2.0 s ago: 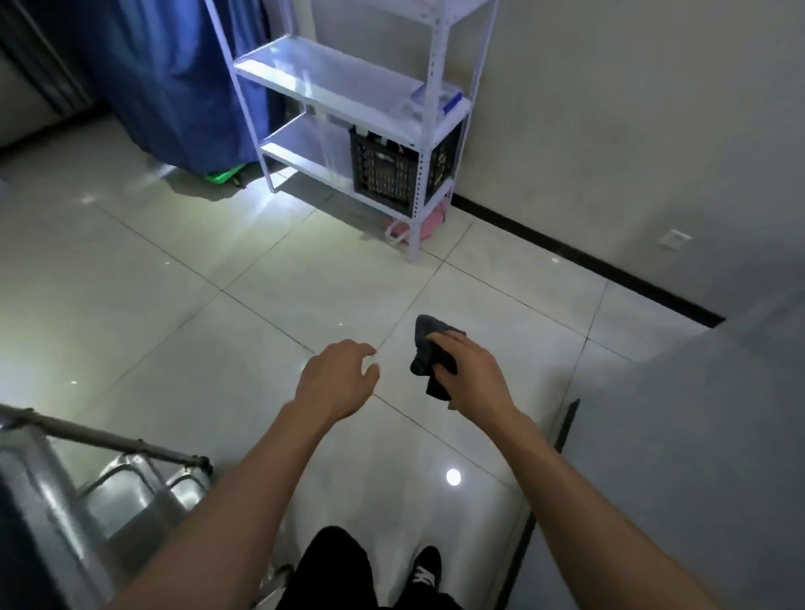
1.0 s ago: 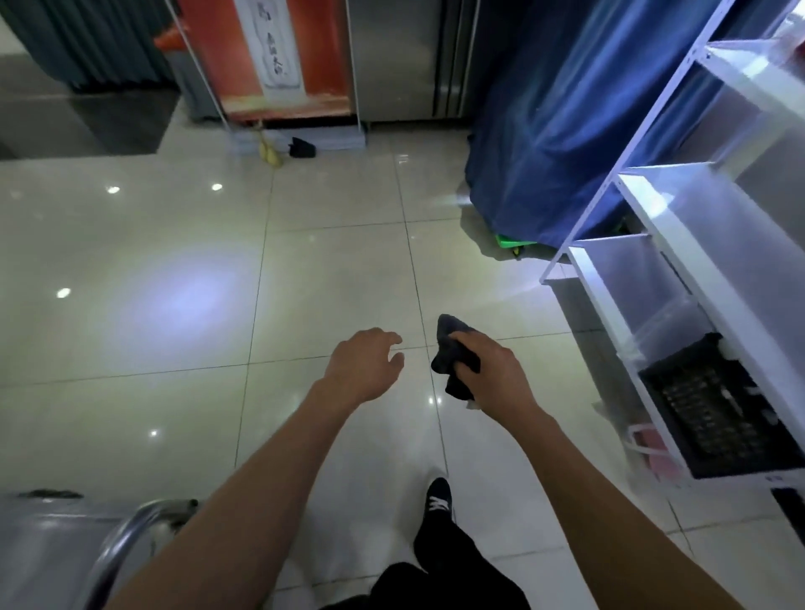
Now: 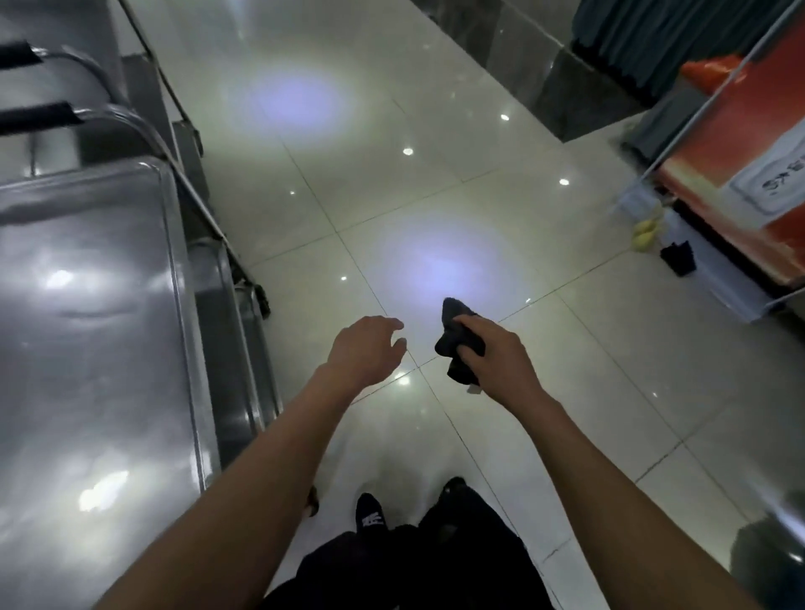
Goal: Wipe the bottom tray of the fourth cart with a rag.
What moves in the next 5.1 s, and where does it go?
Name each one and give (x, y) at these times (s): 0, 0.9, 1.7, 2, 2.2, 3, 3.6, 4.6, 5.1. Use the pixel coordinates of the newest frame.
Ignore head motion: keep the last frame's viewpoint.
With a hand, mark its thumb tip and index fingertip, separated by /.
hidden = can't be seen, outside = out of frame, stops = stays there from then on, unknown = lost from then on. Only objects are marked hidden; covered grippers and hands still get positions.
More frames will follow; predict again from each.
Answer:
dark gray rag: (459, 340) (323, 228) (317, 306) (325, 352) (325, 375) (281, 451) (281, 466) (266, 437) (247, 377)
left hand: (402, 336)/(400, 321) (301, 278)/(294, 282) (339, 356)/(332, 364) (336, 396)/(328, 402) (345, 420)/(334, 426) (313, 471)/(300, 480) (319, 485)/(301, 493) (299, 440)/(288, 448) (287, 404)/(273, 410)
right hand: (466, 351)/(455, 320) (334, 226)/(309, 222) (324, 301)/(307, 310) (330, 349)/(313, 358) (328, 372)/(312, 380) (282, 448)/(269, 454) (284, 468)/(272, 478) (269, 439)/(257, 448) (249, 378)/(235, 382)

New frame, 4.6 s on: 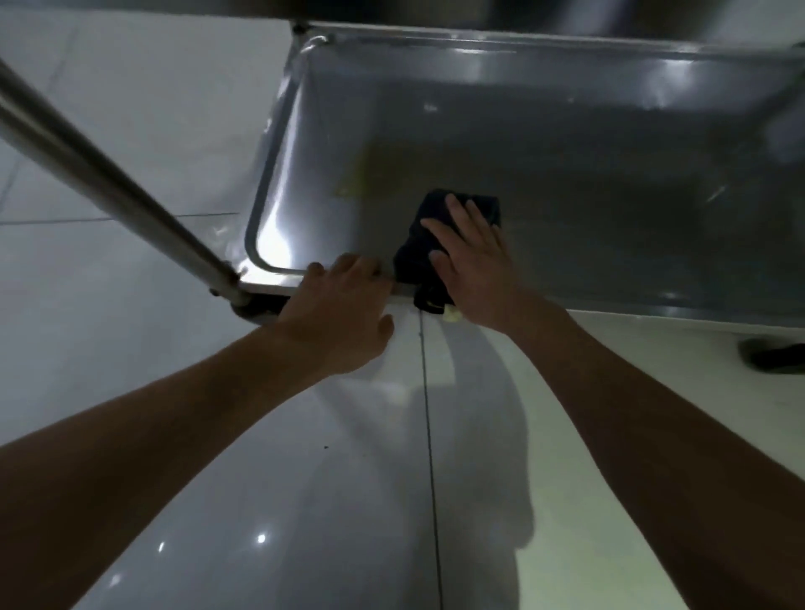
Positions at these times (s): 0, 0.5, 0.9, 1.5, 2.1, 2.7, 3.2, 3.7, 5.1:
dark gray rag: (444, 245) (627, 248) (595, 237) (402, 192) (302, 184) (553, 197) (584, 196) (412, 164) (556, 252)
left hand: (394, 314)/(390, 282) (509, 320)/(508, 283) (495, 302)/(488, 274) (321, 275)/(318, 256) (322, 316)/(316, 254) (502, 262)/(490, 237) (515, 266)/(495, 234) (345, 257)/(332, 241) (481, 336)/(467, 273)
right hand: (437, 249)/(429, 219) (623, 248)/(620, 217) (586, 237)/(583, 206) (389, 194)/(385, 166) (294, 190)/(283, 163) (546, 196)/(547, 167) (574, 196)/(577, 166) (398, 162)/(393, 137) (552, 258)/(545, 229)

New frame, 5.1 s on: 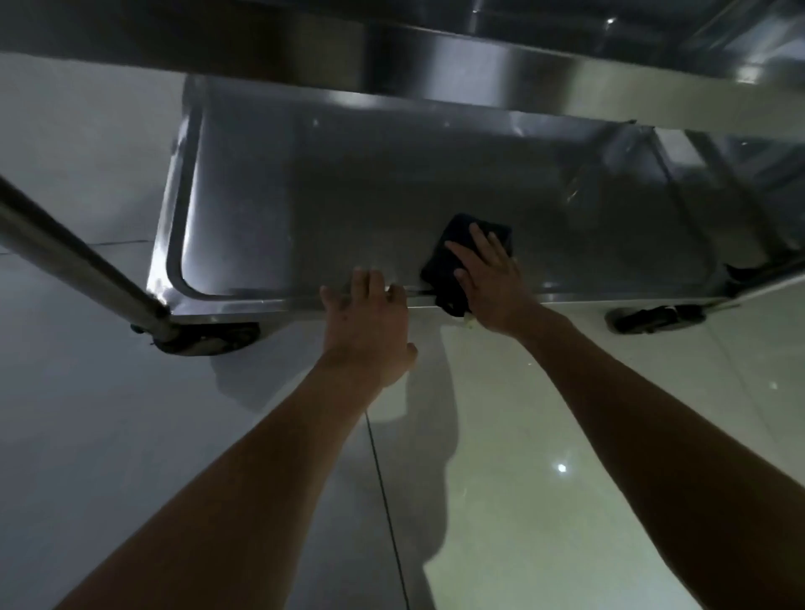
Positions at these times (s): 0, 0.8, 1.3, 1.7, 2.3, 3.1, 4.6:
dark gray rag: (464, 260) (462, 270) (623, 261) (685, 261) (553, 229) (502, 220) (485, 189)
left hand: (412, 342)/(392, 285) (422, 298)/(420, 299) (596, 281)/(578, 273) (605, 289)/(589, 293) (440, 273)/(434, 265) (475, 245)/(457, 249) (454, 264)/(448, 247)
right hand: (461, 266)/(453, 241) (459, 280)/(447, 250) (629, 265)/(614, 242) (683, 263)/(678, 240) (545, 233)/(539, 207) (500, 221)/(488, 195) (481, 190)/(465, 173)

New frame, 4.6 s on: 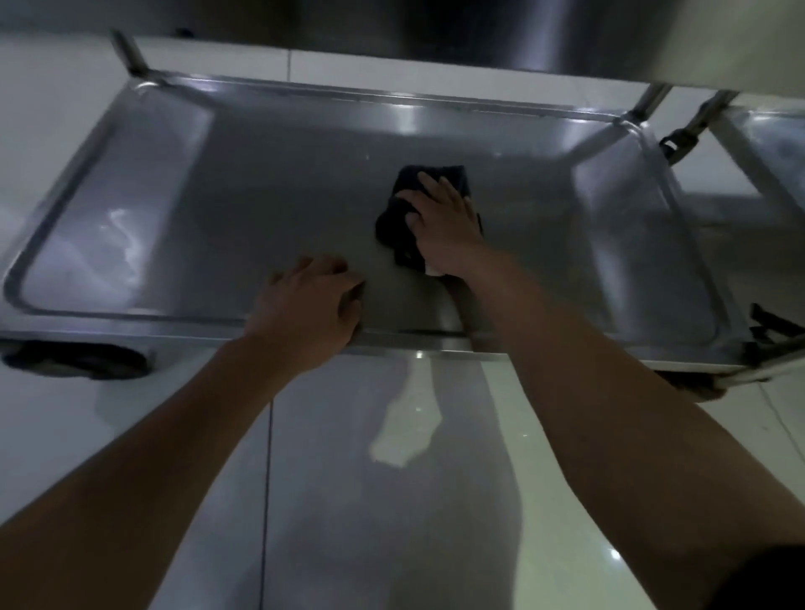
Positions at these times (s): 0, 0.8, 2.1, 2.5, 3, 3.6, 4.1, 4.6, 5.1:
dark gray rag: (420, 213) (493, 198) (578, 315) (432, 309) (253, 367) hidden hidden hidden hidden
left hand: (354, 298)/(357, 277) (481, 269)/(467, 257) (433, 338)/(432, 326) (313, 355)/(343, 327) (34, 499)/(112, 434) unknown
right hand: (412, 214)/(399, 194) (489, 197)/(485, 171) (558, 325)/(560, 289) (398, 338)/(412, 295) (242, 398)/(242, 331) unknown

